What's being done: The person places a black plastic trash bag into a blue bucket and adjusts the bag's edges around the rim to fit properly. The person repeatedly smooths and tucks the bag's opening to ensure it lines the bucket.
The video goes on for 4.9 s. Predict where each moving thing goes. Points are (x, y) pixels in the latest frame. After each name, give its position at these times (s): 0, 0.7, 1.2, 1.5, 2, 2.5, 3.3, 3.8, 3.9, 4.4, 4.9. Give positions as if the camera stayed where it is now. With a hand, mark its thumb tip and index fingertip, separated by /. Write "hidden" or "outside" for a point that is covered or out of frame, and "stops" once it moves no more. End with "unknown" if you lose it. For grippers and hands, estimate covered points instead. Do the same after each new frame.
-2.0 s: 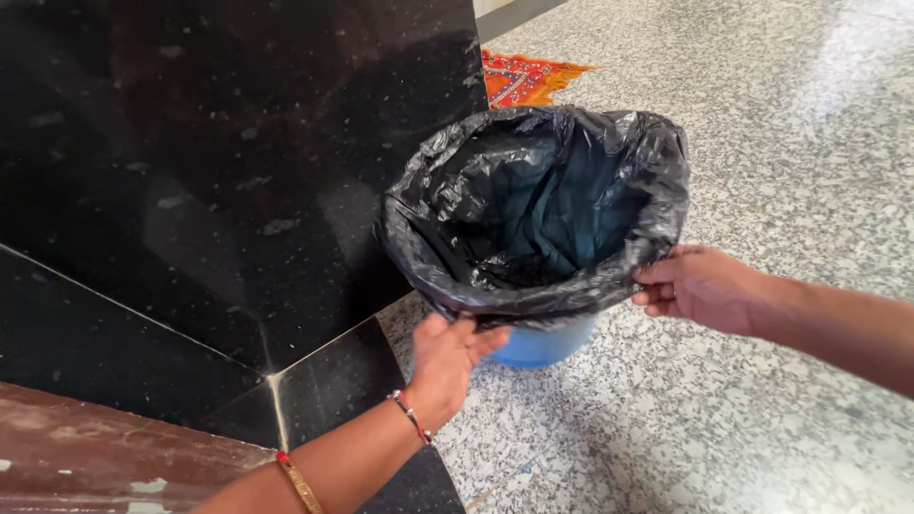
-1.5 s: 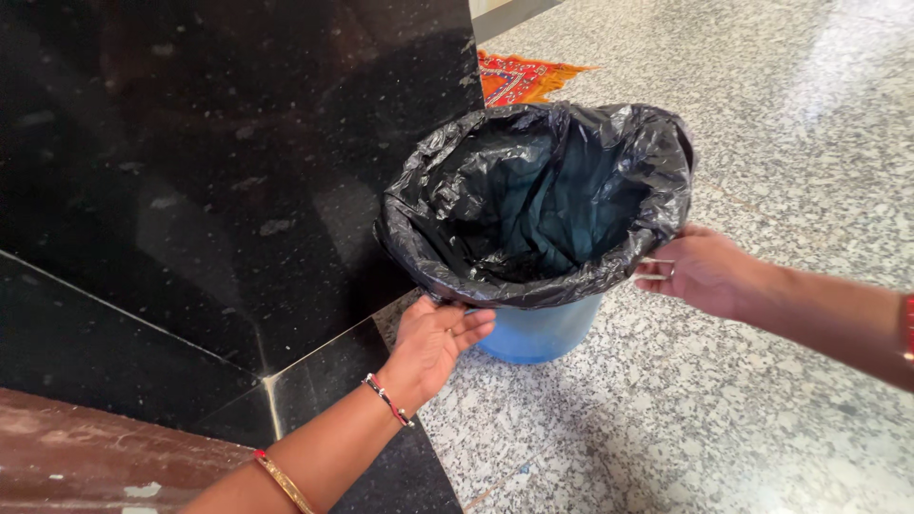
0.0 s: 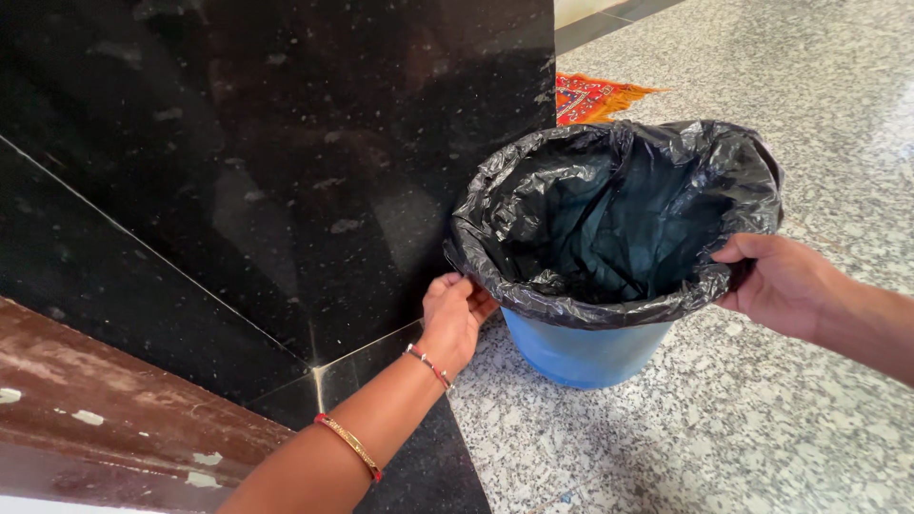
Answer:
black plastic trash bag: (617, 223) (617, 220) (609, 221) (614, 219) (607, 217) (607, 217) (599, 224) (591, 230) stops
blue plastic bucket: (587, 347) (587, 347) (587, 347) (587, 347) (587, 347) (587, 347) (602, 352) (585, 357) (582, 355) (576, 358) (598, 361)
left hand: (470, 280)/(470, 273) (478, 251)/(475, 250) (509, 288)/(526, 310) (548, 287)/(547, 297) (539, 284)/(537, 287) (530, 278)/(552, 289) (535, 293)/(540, 302) (500, 291)/(505, 296) (499, 288)/(504, 295) (481, 280)/(493, 290) (534, 296)/(548, 315)
right hand: (720, 250)/(715, 240) (717, 254)/(714, 244) (709, 250)/(699, 243) (720, 245)/(703, 240) (678, 283)/(681, 293) (676, 287)/(667, 294) (751, 238)/(731, 249) (722, 267)/(726, 261) (727, 244)/(731, 247) (682, 263)/(664, 256) (682, 268)/(669, 262)

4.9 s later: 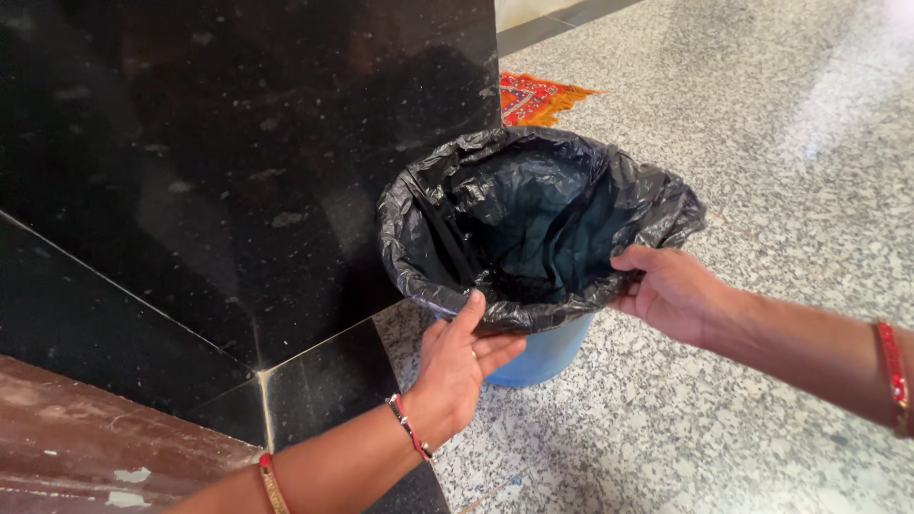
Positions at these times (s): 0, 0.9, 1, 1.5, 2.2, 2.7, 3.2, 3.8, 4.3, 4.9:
black plastic trash bag: (531, 227) (526, 232) (525, 230) (520, 232) (525, 235) (513, 243) (521, 241) (519, 239) stops
blue plastic bucket: (540, 351) (577, 345) (588, 333) (473, 344) (485, 352) (590, 357) (593, 356) (596, 360) (475, 357) (535, 364)
left hand: (476, 291)/(491, 309) (593, 374)/(576, 362) (614, 344)/(622, 284) (587, 303)/(609, 250) (599, 307)/(597, 250) (574, 316)/(599, 258) (581, 324)/(619, 267) (590, 327)/(657, 282) (578, 331)/(615, 272) (519, 338)/(567, 295)
right hand: (614, 258)/(603, 253) (671, 262)/(678, 255) (667, 261)/(666, 264) (638, 282)/(630, 286) (641, 324)/(635, 304) (668, 282)/(647, 300) (662, 245)/(658, 249) (649, 253)/(645, 224) (660, 224)/(649, 230) (645, 249)/(628, 242)

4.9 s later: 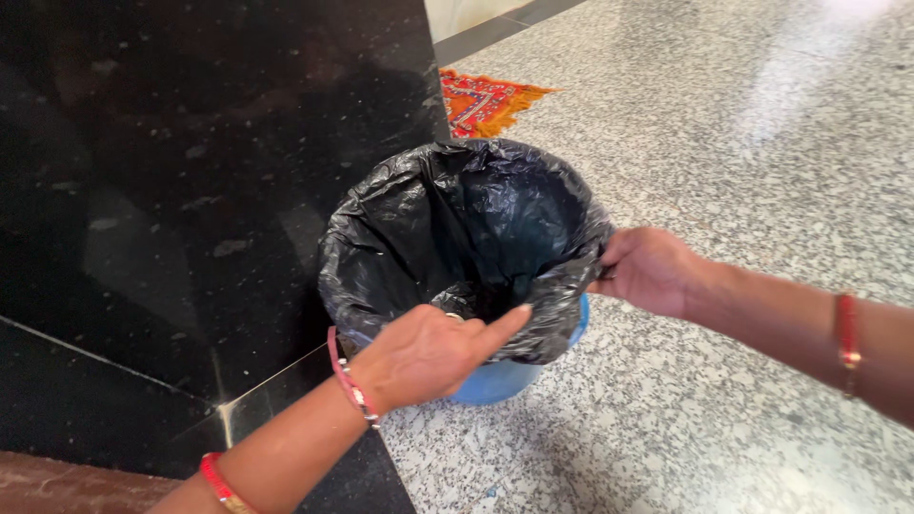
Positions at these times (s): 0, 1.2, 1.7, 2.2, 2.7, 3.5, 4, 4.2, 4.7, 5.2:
black plastic trash bag: (466, 248) (471, 248) (467, 252) (448, 249) (450, 254) (444, 257) (450, 256) (463, 256) (471, 257) (471, 262)
blue plastic bucket: (494, 378) (528, 375) (516, 382) (545, 360) (574, 339) (581, 323) (582, 328) (588, 340) (601, 326) (596, 340)
left hand: (474, 354)/(519, 307) (507, 346)/(537, 286) (507, 349)/(535, 290) (550, 329)/(546, 235) (526, 322)/(545, 258) (543, 310)/(536, 303) (543, 310)/(541, 312) (549, 325)/(544, 325) (551, 335)/(565, 284) (573, 339)/(556, 334)
right hand: (597, 252)/(580, 246) (580, 255)/(572, 255) (571, 262)/(557, 272) (562, 284)/(531, 293) (595, 235)/(588, 234) (605, 226)/(591, 249) (576, 218)/(563, 235) (582, 254)/(571, 253) (625, 221)/(613, 251) (595, 234)/(577, 240)

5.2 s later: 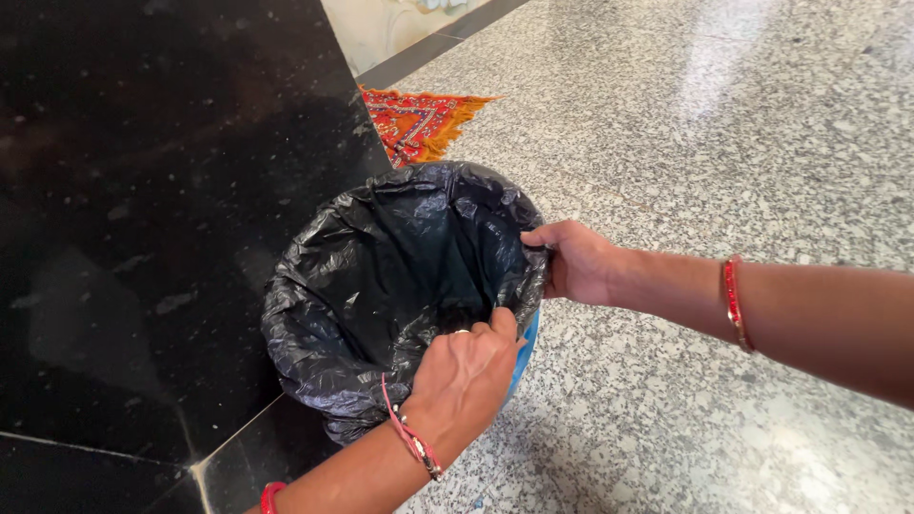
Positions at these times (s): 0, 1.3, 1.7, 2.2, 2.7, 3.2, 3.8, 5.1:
black plastic trash bag: (408, 286) (419, 283) (422, 284) (398, 305) (415, 296) (423, 280) (425, 273) (429, 246)
blue plastic bucket: (524, 350) (537, 347) (344, 413) (352, 470) outside stops
left hand: (514, 348)/(496, 345) (498, 348)/(504, 312) (505, 353)/(509, 339) (383, 431)/(357, 327) (387, 420)/(387, 363) (393, 385)/(407, 390) (356, 335)/(386, 346) (359, 337)/(354, 341)
right hand: (527, 239)/(512, 246) (566, 216)/(548, 251) (531, 211)/(523, 231) (469, 278)/(460, 240) (467, 397)/(388, 373) (462, 372)/(408, 352) (507, 429)/(468, 365) (521, 255)/(529, 254)

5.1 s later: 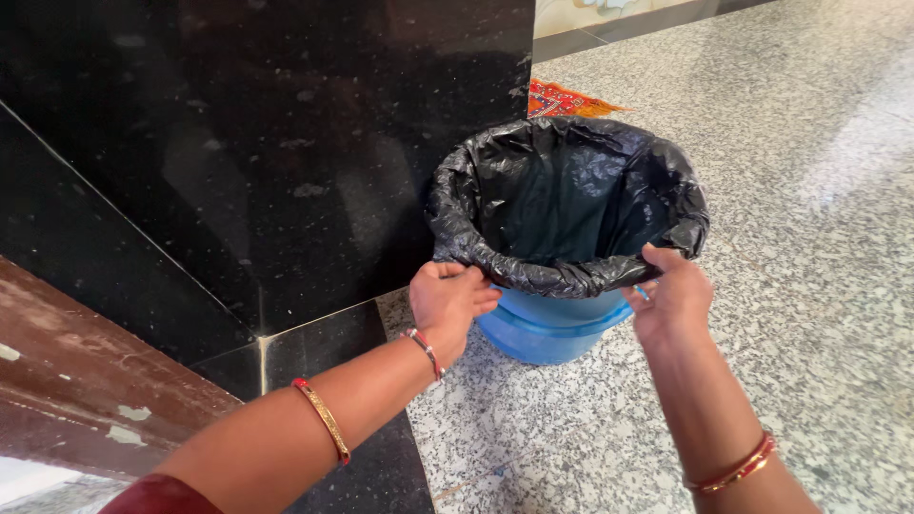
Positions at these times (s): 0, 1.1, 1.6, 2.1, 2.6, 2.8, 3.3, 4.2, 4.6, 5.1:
black plastic trash bag: (567, 208) (585, 204) (583, 204) (587, 202) (586, 202) (584, 202) (579, 203) (582, 206) (582, 203) (569, 214)
blue plastic bucket: (547, 324) (547, 324) (547, 324) (547, 324) (547, 324) (547, 324) (547, 324) (547, 324) (547, 324) (506, 331)
left hand: (477, 265)/(466, 268) (481, 246)/(492, 262) (457, 252)/(436, 248) (485, 246)/(485, 251) (507, 258)/(496, 260) (515, 252)/(516, 268) (505, 246)/(495, 256) (474, 233)/(485, 239) (461, 230)/(480, 242) (483, 239)/(475, 249)
right hand: (649, 247)/(655, 250) (557, 270)/(559, 270) (561, 271)/(563, 274) (564, 271)/(562, 272) (562, 270)/(550, 271) (562, 271)/(548, 272) (583, 270)/(576, 279) (712, 233)/(759, 227) (495, 279)/(494, 235) (581, 311)/(576, 279)

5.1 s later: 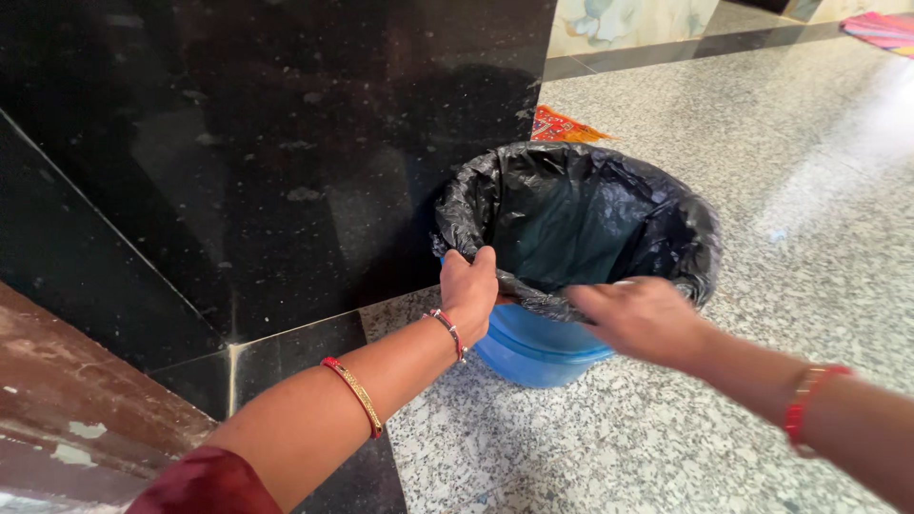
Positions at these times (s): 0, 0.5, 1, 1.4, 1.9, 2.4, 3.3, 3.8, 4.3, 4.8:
black plastic trash bag: (576, 231) (579, 228) (581, 240) (581, 251) (593, 243) (580, 242) (582, 238) (582, 239) (570, 235) (563, 245)
blue plastic bucket: (540, 344) (532, 347) (548, 352) (553, 362) (573, 352) (555, 353) (601, 353) (530, 331) (624, 346) (570, 354)
left hand: (489, 251)/(479, 261) (486, 249)/(480, 258) (475, 242)/(473, 250) (457, 227)/(459, 235) (498, 264)/(508, 294) (494, 276)/(492, 281) (546, 298)/(557, 317) (559, 304)/(586, 330) (555, 301)/(565, 323) (618, 325)/(623, 326)
right hand: (586, 326)/(582, 295) (510, 330)/(503, 256) (556, 326)/(545, 251) (621, 348)/(586, 299) (612, 347)/(592, 301) (649, 331)/(645, 336) (635, 301)/(622, 304) (622, 307)/(602, 318) (669, 310)/(669, 313) (655, 306)/(655, 315)

